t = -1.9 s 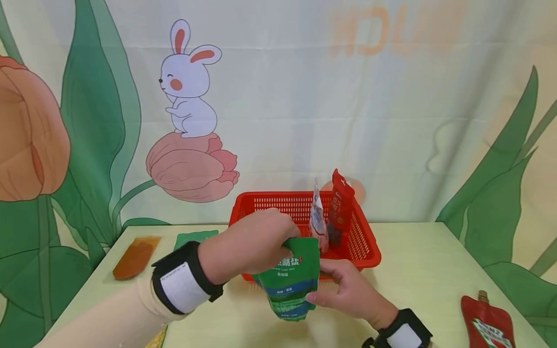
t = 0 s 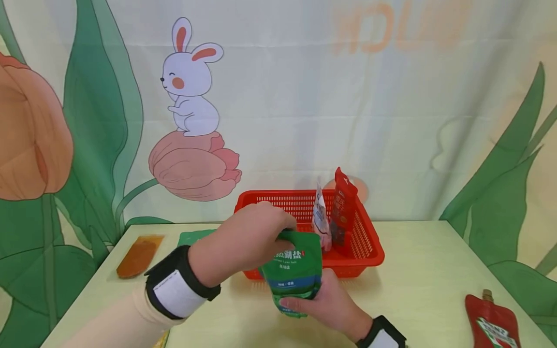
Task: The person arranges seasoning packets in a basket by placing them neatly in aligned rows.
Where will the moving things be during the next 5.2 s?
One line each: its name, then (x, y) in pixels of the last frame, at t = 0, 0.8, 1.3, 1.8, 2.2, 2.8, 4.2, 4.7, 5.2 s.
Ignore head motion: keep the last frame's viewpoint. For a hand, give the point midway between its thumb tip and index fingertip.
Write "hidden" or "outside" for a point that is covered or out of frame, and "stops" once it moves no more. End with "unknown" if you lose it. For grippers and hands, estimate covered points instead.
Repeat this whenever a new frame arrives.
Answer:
dark green salt pouch with blue stripe: (292, 271) (301, 257) (304, 249) (308, 238) (312, 233) (306, 230) (295, 233) (290, 231) (287, 231)
left hand: (287, 240) (275, 211) (272, 228) (292, 249) (303, 244) (306, 239) (291, 238) (285, 237) (280, 235)
right hand: (279, 266) (286, 257) (291, 250) (291, 249) (297, 247) (291, 250) (282, 255) (297, 257) (313, 258)

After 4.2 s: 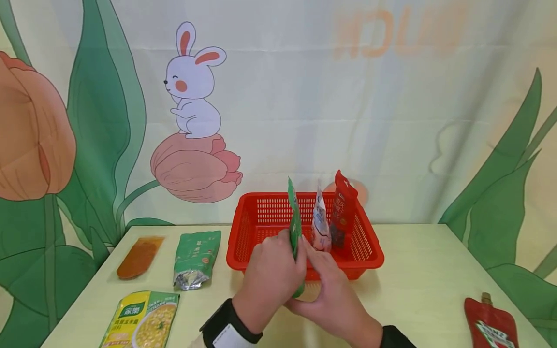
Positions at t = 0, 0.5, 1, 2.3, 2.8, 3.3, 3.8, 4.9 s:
dark green salt pouch with blue stripe: (296, 235) (291, 233) (288, 232) (294, 226) (296, 226) (298, 221) (300, 217) (298, 214)
left hand: (292, 240) (286, 238) (280, 237) (285, 230) (287, 229) (289, 226) (291, 222) (288, 213)
right hand: (282, 257) (298, 258) (313, 260) (319, 262) stops

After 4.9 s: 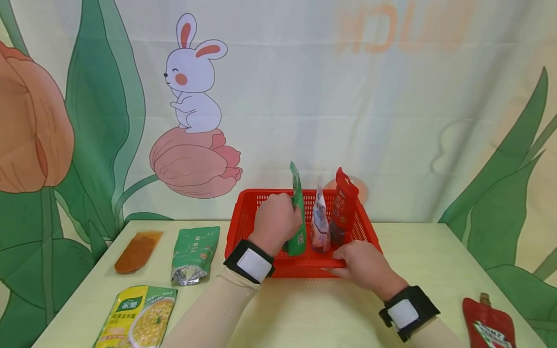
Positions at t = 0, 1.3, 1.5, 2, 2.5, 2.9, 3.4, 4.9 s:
left hand: (288, 211) (292, 212) (293, 213) (296, 213) (299, 211) stops

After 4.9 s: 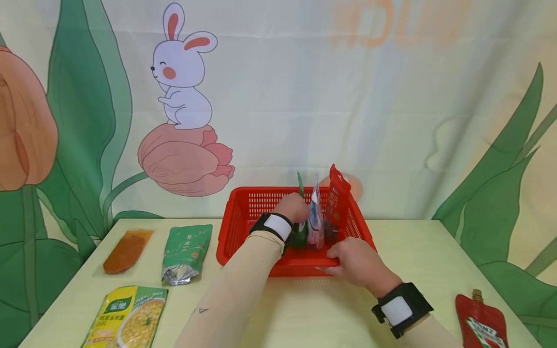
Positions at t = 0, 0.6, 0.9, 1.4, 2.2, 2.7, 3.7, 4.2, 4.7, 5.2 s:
left hand: (297, 210) (296, 214) (297, 218) (288, 227) (272, 258) (265, 257) (183, 243) (187, 247) (186, 246) (193, 249)

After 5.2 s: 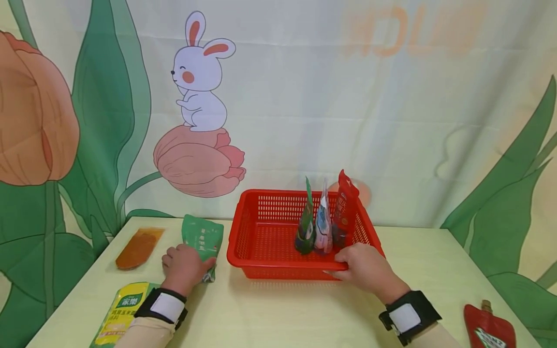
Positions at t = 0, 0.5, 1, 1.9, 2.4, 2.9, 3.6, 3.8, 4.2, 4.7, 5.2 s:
light green salt pouch: (201, 246) (206, 243) (208, 235) (206, 218) (211, 214) (226, 214) (257, 232) (265, 235) (278, 241) (289, 245) (294, 247)
left hand: (202, 249) (206, 248) (204, 243) (203, 231) (209, 229) (226, 228) (254, 243) (260, 247) (272, 251) (281, 254) (288, 257)
right hand: (319, 262) (319, 262) (319, 262) (320, 262) (320, 262) (320, 262) (321, 262) (320, 262) (321, 261) (317, 262) (306, 236)

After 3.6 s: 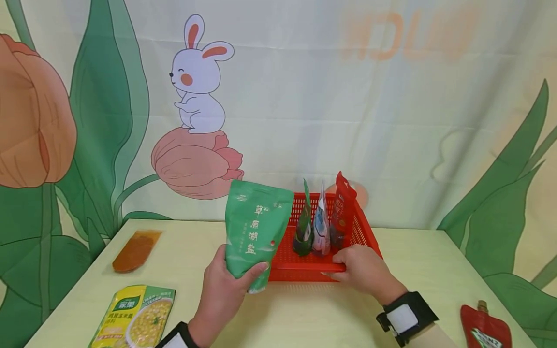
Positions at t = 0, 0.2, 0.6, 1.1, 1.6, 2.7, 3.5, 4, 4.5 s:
light green salt pouch: (255, 233) (263, 237) (276, 243) (288, 246) (293, 248) (310, 253) (315, 255) (322, 251) (325, 247)
left hand: (252, 245) (258, 248) (270, 252) (279, 255) (286, 258) (294, 266) (295, 268) (289, 262) (296, 248)
right hand: (319, 264) (318, 263) (319, 263) (315, 264) (304, 238) (282, 255) (287, 254) (294, 247) (296, 242)

